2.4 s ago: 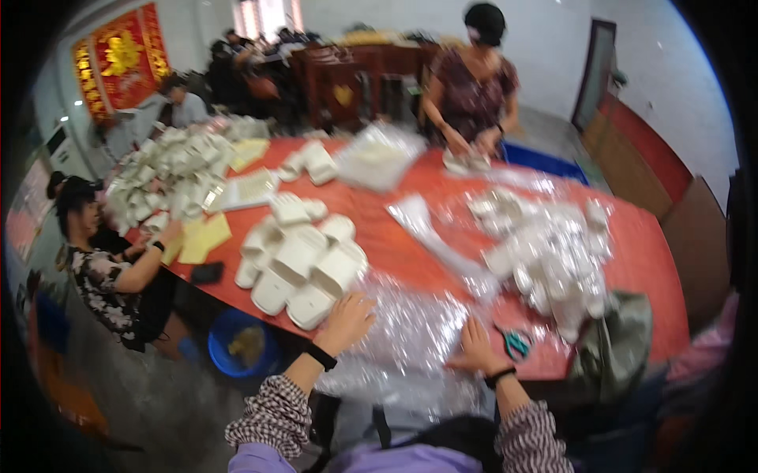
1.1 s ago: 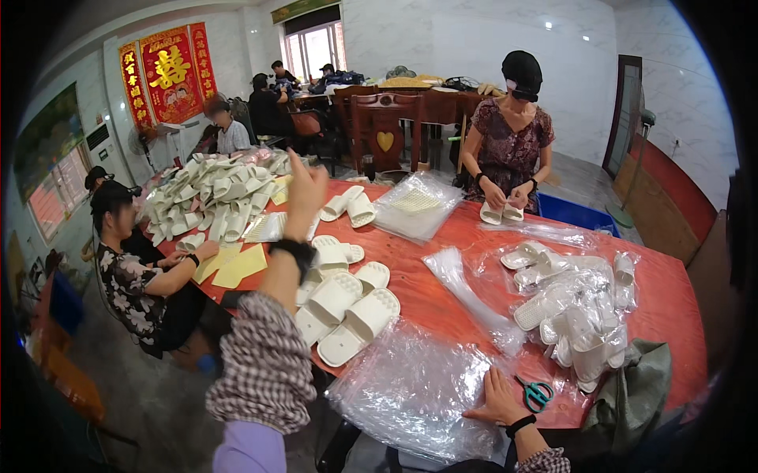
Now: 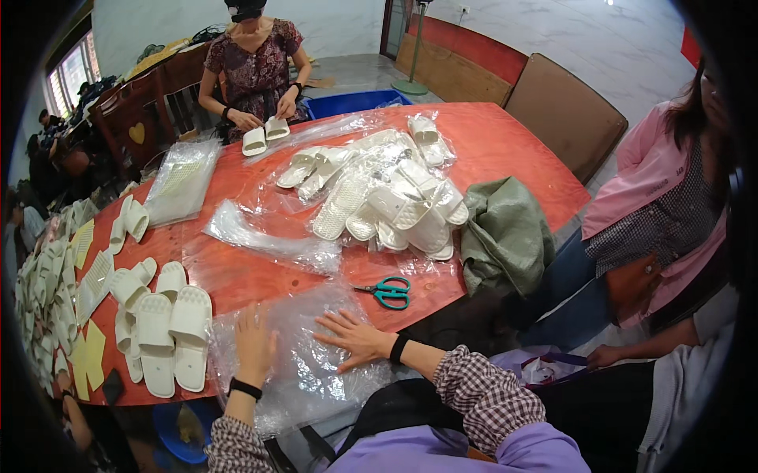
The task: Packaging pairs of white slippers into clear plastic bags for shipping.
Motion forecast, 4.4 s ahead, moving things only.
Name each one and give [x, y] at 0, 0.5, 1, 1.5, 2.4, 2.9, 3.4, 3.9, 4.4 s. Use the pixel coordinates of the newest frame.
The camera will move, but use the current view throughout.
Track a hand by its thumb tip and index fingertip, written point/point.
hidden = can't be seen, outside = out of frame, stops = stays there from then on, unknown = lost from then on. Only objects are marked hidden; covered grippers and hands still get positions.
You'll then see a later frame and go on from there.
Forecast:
pair of white slippers: [410, 209] [418, 197] [422, 210] [335, 230] [320, 356] [302, 332] [309, 339] stops
clear plastic bag: [409, 213] [417, 201] [420, 214] [331, 228] [277, 362] [282, 342] [296, 343] [298, 350] [288, 355]
left hand: [277, 336]/[265, 309] [299, 351]/[296, 329] [318, 348]/[313, 326] [308, 343]/[301, 321] [317, 354]/[310, 337] [437, 423]/[435, 407] [448, 425]/[453, 407] [412, 404]/[417, 385] [294, 372]/[293, 352]
right hand: [340, 372]/[315, 334] [417, 216]/[447, 214] [468, 186]/[458, 190] [373, 255]/[385, 218] [153, 421]/[81, 348] [350, 304]/[345, 287] [356, 288]/[350, 276] [350, 272]/[349, 268] [339, 311]/[330, 286]

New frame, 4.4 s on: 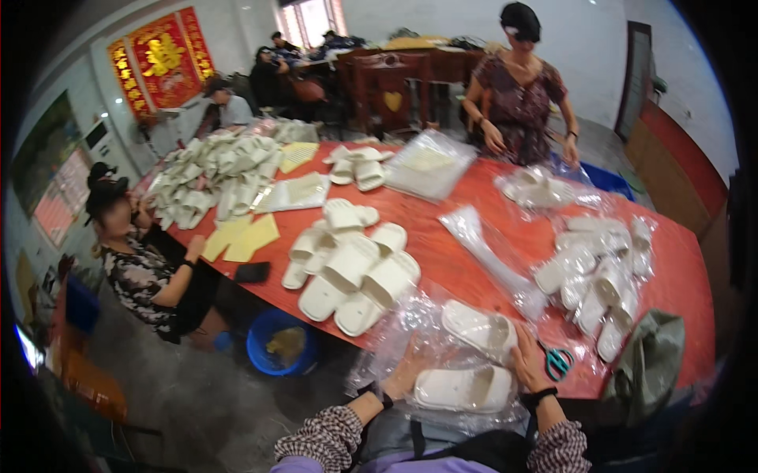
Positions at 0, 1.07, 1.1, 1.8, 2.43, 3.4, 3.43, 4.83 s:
pair of white slippers: [471, 359] [467, 358] [469, 358] [467, 358] [467, 355] [470, 348] [470, 348] [467, 339]
left hand: [437, 373]/[452, 358] [403, 334]/[387, 312] [402, 334]/[387, 312] [391, 337]/[383, 311] [393, 337]/[386, 308] [398, 365]/[408, 347] [398, 368]/[411, 352] [434, 325]/[434, 316]
right hand: [514, 349]/[520, 326] [519, 364]/[526, 347] [520, 364]/[527, 347] [522, 351]/[526, 343] [525, 342]/[524, 349] [515, 354]/[529, 328] [510, 357]/[524, 331] [491, 376]/[510, 338]

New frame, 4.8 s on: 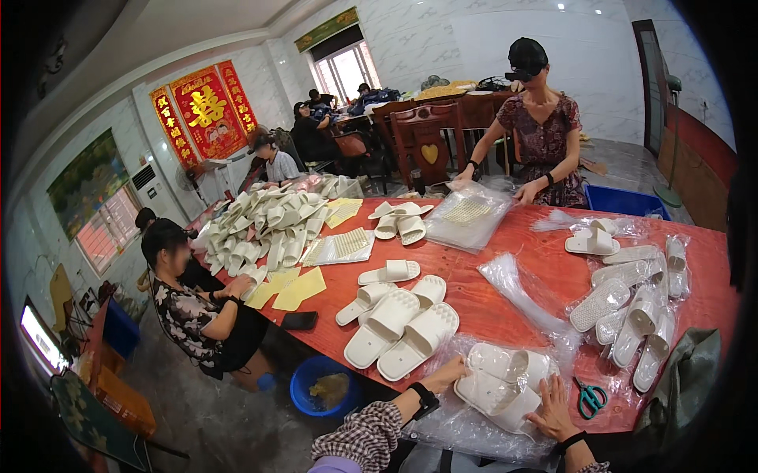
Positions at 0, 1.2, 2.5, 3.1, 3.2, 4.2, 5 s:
pair of white slippers: [503, 384] [354, 379] [496, 402] [497, 401] [497, 401] [485, 397] [490, 387]
left hand: [472, 372]/[472, 365] [303, 374]/[306, 363] [451, 439]/[442, 445] [504, 398]/[501, 384] [500, 400]/[499, 387] [487, 389]/[488, 383] [494, 389]/[485, 381]
right hand: [524, 419]/[544, 381] [514, 422]/[533, 383] [518, 420]/[535, 384] [518, 423]/[534, 386] [519, 422]/[535, 386] [551, 451]/[546, 445] [533, 412]/[548, 381]

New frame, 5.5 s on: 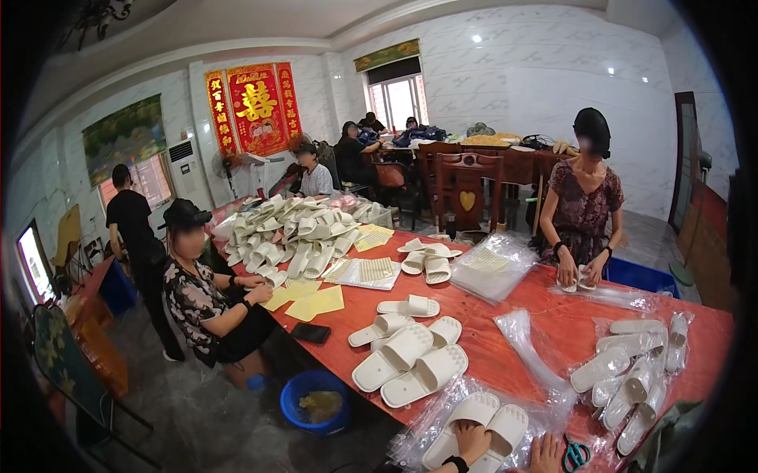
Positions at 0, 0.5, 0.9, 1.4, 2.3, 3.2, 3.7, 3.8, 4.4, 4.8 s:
teal-handled scissors: [573, 452] [573, 452] [573, 452] [568, 448] [554, 470] outside [575, 455] [573, 455] hidden hidden
thin clear plastic strip: hidden hidden hidden hidden hidden [463, 467] [360, 450] [347, 449] hidden hidden
left hand: [487, 432]/[480, 430] [489, 433]/[481, 428] [472, 443]/[461, 435] [465, 449]/[467, 443] [454, 456]/[457, 453] [444, 453]/[446, 452] [333, 424]/[336, 430] [312, 417]/[315, 422] [278, 393]/[278, 390] [350, 399]/[354, 393]
right hand: outside/[540, 439] [511, 468]/[543, 434] [539, 446]/[547, 434] [563, 455]/[576, 440] outside/[557, 459] outside/[519, 471] [573, 463]/[584, 452] [572, 462]/[582, 451] [575, 415]/[575, 411] [581, 410]/[582, 409]

